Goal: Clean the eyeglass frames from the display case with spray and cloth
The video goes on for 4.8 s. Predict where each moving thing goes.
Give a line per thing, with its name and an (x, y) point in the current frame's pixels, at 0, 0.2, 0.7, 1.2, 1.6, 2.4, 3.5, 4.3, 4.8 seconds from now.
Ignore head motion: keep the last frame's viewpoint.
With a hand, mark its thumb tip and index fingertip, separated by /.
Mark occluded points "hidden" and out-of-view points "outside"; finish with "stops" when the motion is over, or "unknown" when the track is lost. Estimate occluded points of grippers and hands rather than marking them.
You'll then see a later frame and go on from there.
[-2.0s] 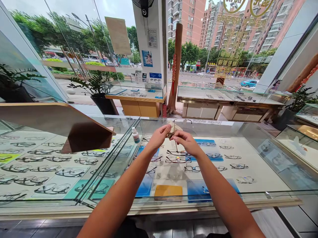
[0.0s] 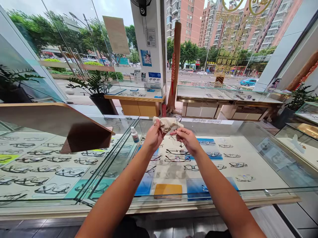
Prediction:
thin reddish-rimmed eyeglasses: (176, 129) (179, 129) (181, 131) (179, 131) (180, 132) (178, 131) (179, 131) (181, 128) (200, 119)
beige cleaning cloth: (168, 125) (173, 130) (179, 136) (178, 137) (180, 137) (178, 139) (177, 137) (177, 137) (184, 148)
left hand: (160, 118)/(167, 119) (170, 125)/(175, 127) (176, 131)/(182, 132) (181, 135)/(182, 129) (177, 131)/(183, 129) (178, 131)/(180, 130) (180, 137)/(182, 132) (179, 133)/(179, 136) (187, 144)/(186, 141)
right hand: (176, 132)/(174, 134) (184, 126)/(180, 128) (181, 127)/(178, 129) (178, 129)/(176, 131) (181, 127)/(177, 129) (179, 129)/(176, 130) (180, 128)/(177, 128) (182, 127)/(180, 127) (202, 119)/(199, 118)

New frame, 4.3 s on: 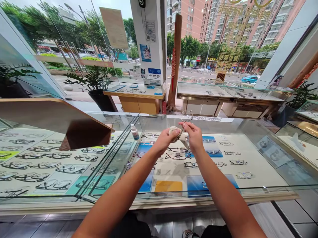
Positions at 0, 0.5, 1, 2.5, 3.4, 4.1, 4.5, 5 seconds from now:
thin reddish-rimmed eyeglasses: (182, 126) (201, 116) (202, 117) (177, 126) stops
beige cleaning cloth: (178, 135) (185, 146) (196, 180) hidden hidden hidden hidden hidden
left hand: (180, 131)/(180, 134) (188, 142)/(187, 139) (202, 188)/(200, 175) (177, 131)/(169, 116) (176, 128)/(166, 118) (174, 126)/(162, 119) (175, 128)/(163, 119) (176, 128)/(163, 119)
right hand: (183, 124)/(180, 124) (204, 117)/(201, 116) (205, 117)/(202, 116) (188, 128)/(185, 131) (190, 129)/(191, 122) (183, 129)/(190, 121) (192, 124)/(192, 122) (194, 124)/(191, 123)

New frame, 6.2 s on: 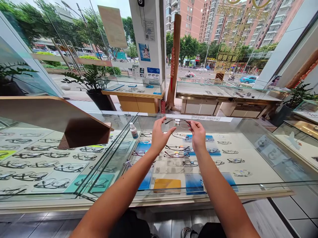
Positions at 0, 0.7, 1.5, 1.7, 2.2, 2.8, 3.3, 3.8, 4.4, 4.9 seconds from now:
thin reddish-rimmed eyeglasses: (177, 123) (170, 127) (179, 143) (180, 147) (177, 143) stops
thin dark-rimmed eyeglasses: (178, 136) (178, 136) (178, 136) (178, 136) (178, 136) (183, 132) (179, 128) (177, 129) (175, 128) (166, 124)
left hand: (175, 127)/(166, 117) (171, 123)/(169, 128) (176, 139)/(176, 142) (177, 141)/(177, 144) (175, 136)/(176, 139) (179, 131)/(178, 133) (177, 128)/(175, 129) (176, 129)/(174, 131) (173, 127)/(171, 129) (164, 121)/(164, 122)
right hand: (192, 122)/(190, 122) (175, 135)/(172, 131) (201, 122)/(202, 128) (200, 122)/(201, 128) (199, 122)/(200, 128) (198, 122)/(198, 128) (178, 128)/(178, 129) (178, 130)/(179, 132) (183, 129)/(185, 132) (182, 128)/(184, 135)

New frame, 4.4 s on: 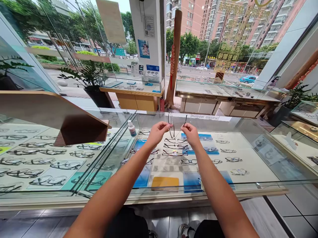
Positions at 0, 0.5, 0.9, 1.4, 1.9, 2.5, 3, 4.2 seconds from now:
thin dark-rimmed eyeglasses: (173, 126) (165, 123) (168, 123) (167, 124) (170, 126) (174, 130) (175, 129) (180, 127)
small white-capped spray bottle: (132, 128) (132, 128) (132, 128) (132, 128) (132, 128) (132, 128) (132, 128) (140, 116)
left hand: (172, 125)/(170, 127) (163, 119)/(163, 121) (167, 123)/(167, 123) (168, 124)/(168, 125) (172, 125)/(171, 127) (175, 130)/(174, 131) (174, 128)/(176, 130) (137, 108)/(141, 111)
right hand: (182, 128)/(183, 131) (181, 127)/(183, 134) (173, 136)/(167, 125) (180, 129)/(181, 115) (181, 128)/(180, 118) (172, 133)/(170, 131) (175, 129)/(172, 130) (179, 126)/(176, 128)

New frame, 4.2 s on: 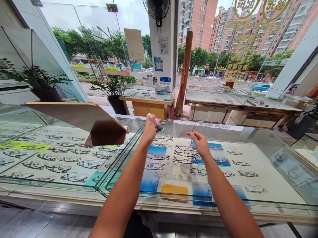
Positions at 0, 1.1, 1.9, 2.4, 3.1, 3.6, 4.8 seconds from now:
thin dark-rimmed eyeglasses: (192, 134) (188, 138) (193, 137) (192, 138) (191, 139) (192, 136) (184, 134)
small white-capped spray bottle: (156, 123) (174, 137) (179, 139) (159, 123) (144, 131) hidden (147, 134)
left hand: (154, 116)/(157, 119) (175, 127)/(176, 139) (183, 135)/(178, 144) (163, 123)/(163, 127) (148, 137)/(144, 131) (156, 124)/(151, 115) (182, 131)/(184, 131)
right hand: (191, 133)/(187, 135) (187, 137)/(183, 142) (193, 132)/(189, 135) (193, 133)/(190, 136) (193, 133)/(190, 135) (192, 134)/(188, 136) (188, 137)/(186, 140)

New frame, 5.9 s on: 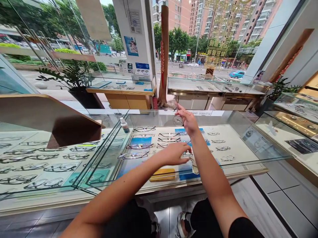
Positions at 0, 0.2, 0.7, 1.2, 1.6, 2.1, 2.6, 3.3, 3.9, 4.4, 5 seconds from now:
thin dark-rimmed eyeglasses: (175, 111) (179, 111) (196, 125) (184, 153) (183, 156) (177, 158) (177, 160) (174, 160) (175, 161) (180, 158) (182, 164)
beige cleaning cloth: (194, 163) (197, 163) (184, 154) (174, 151) (177, 159) (175, 161) (172, 162) (173, 161) (173, 162) (169, 158) (174, 175)
left hand: (189, 160)/(188, 156) (201, 175)/(197, 164) (186, 152)/(182, 153) (171, 149)/(170, 148) (177, 154)/(174, 144) (178, 159)/(177, 150) (174, 155)/(172, 145) (172, 153)/(173, 154) (175, 162)/(175, 152) (163, 153)/(169, 148) (174, 171)/(176, 161)
right hand: (178, 112)/(176, 115) (182, 111)/(179, 116) (198, 129)/(195, 132) (183, 156)/(181, 160) (182, 162)/(180, 165) (178, 163)/(172, 164) (177, 169)/(172, 171) (176, 172)/(171, 175) (177, 170)/(171, 170) (184, 164)/(180, 167) (185, 163)/(182, 163)

